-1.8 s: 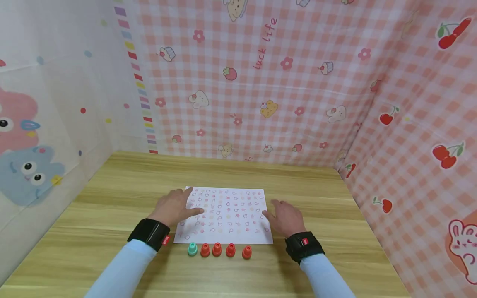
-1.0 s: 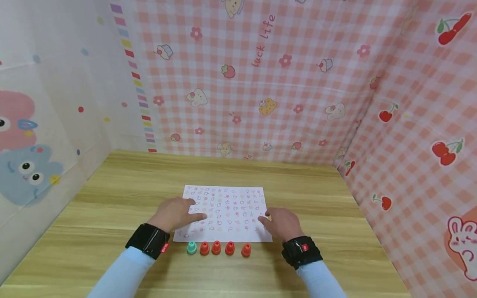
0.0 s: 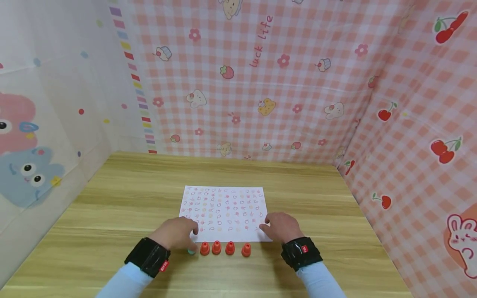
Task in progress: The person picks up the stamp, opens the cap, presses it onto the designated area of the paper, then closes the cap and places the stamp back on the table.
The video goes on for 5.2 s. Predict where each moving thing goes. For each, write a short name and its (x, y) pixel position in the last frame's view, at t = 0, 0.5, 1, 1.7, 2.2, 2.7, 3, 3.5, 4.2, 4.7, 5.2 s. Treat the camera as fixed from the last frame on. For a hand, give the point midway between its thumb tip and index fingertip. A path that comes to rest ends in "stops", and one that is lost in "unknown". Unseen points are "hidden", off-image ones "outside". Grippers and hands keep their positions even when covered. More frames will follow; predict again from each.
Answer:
teal stamp: (192, 249) (193, 243) (192, 228) (213, 211) (227, 210) (236, 211) (236, 212) (237, 210) (236, 208) (233, 207) (215, 213)
teal stamp cap: (192, 252) (195, 247) (195, 231) (216, 214) (231, 211) (241, 212) (241, 212) (242, 210) (241, 209) (244, 209) hidden
left hand: (198, 239) (196, 243) (197, 230) (215, 212) (229, 210) (238, 211) (239, 213) (238, 210) (237, 208) (233, 206) (218, 213)
right hand: (261, 222) (260, 221) (260, 221) (254, 219) (244, 213) (240, 207) (239, 208) (241, 207) (239, 204) (242, 204) (251, 204)

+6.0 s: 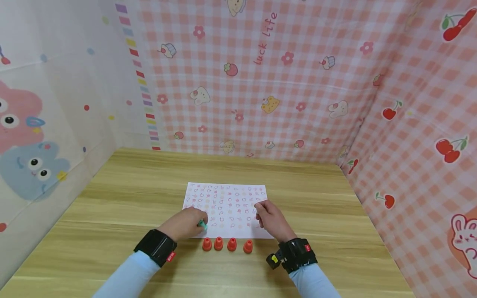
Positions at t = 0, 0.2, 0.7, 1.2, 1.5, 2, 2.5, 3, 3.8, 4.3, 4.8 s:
teal stamp: (202, 223) (201, 227) (203, 229) (204, 231) (204, 231) (204, 232) (204, 232) (203, 231) (202, 217) (219, 206) (232, 201)
left hand: (206, 224) (206, 227) (206, 229) (206, 230) (206, 231) (207, 230) (207, 231) (207, 230) (207, 218) (222, 205) (234, 201)

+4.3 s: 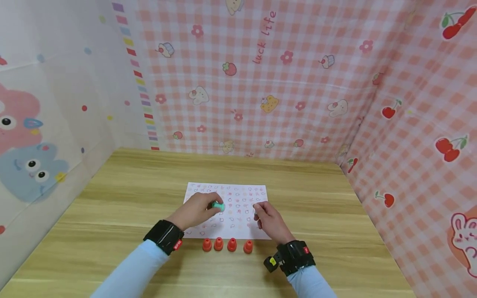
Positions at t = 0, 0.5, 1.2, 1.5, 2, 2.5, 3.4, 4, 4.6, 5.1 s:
teal stamp: (219, 206) (232, 202) (241, 204) (241, 204) (242, 202) (242, 199) (225, 185) (219, 177) (215, 174) (215, 177)
teal stamp cap: hidden hidden (246, 206) (247, 205) (247, 202) (248, 201) (228, 188) (221, 180) (215, 178) (216, 181)
left hand: (222, 206) (234, 201) (241, 204) (243, 204) (245, 202) (244, 199) (228, 184) (222, 176) (217, 172) (217, 174)
right hand: (253, 204) (248, 202) (245, 201) (245, 201) (246, 199) (246, 197) (254, 206) (256, 210) (259, 215) (261, 216)

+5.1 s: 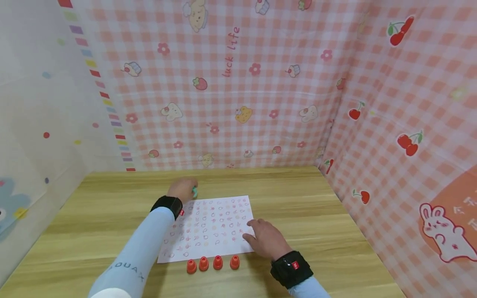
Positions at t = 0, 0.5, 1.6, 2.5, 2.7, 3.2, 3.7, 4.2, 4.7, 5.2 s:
left hand: (197, 188) (202, 189) (191, 187) (188, 200) (190, 204) (193, 216) (193, 230) (195, 250) (194, 261) (193, 263)

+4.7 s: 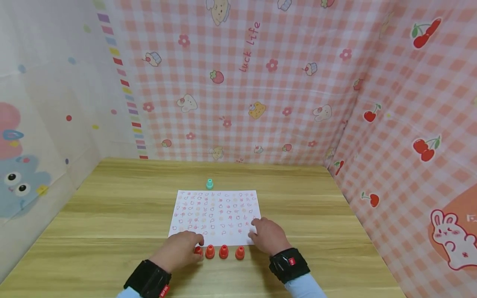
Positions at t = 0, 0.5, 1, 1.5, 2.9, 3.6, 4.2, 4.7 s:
red stamp: (198, 251) (198, 250) (196, 237) (205, 222) (235, 218) (235, 216) (228, 212) (218, 215)
red stamp cap: (198, 256) (200, 254) (200, 241) (210, 224) (240, 219) (240, 217) (243, 213) (244, 213)
left hand: (203, 249) (202, 250) (202, 237) (210, 222) (237, 218) (238, 216) (230, 211) (220, 215)
right hand: (249, 227) (249, 226) (249, 226) (248, 223) (237, 212) (238, 212) (241, 208) (242, 209)

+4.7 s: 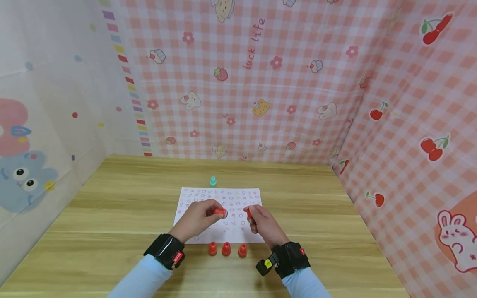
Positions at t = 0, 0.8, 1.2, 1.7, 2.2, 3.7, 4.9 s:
red stamp: (221, 213) (206, 228) (205, 232) (207, 234) stops
left hand: (223, 212) (209, 227) (209, 233) stops

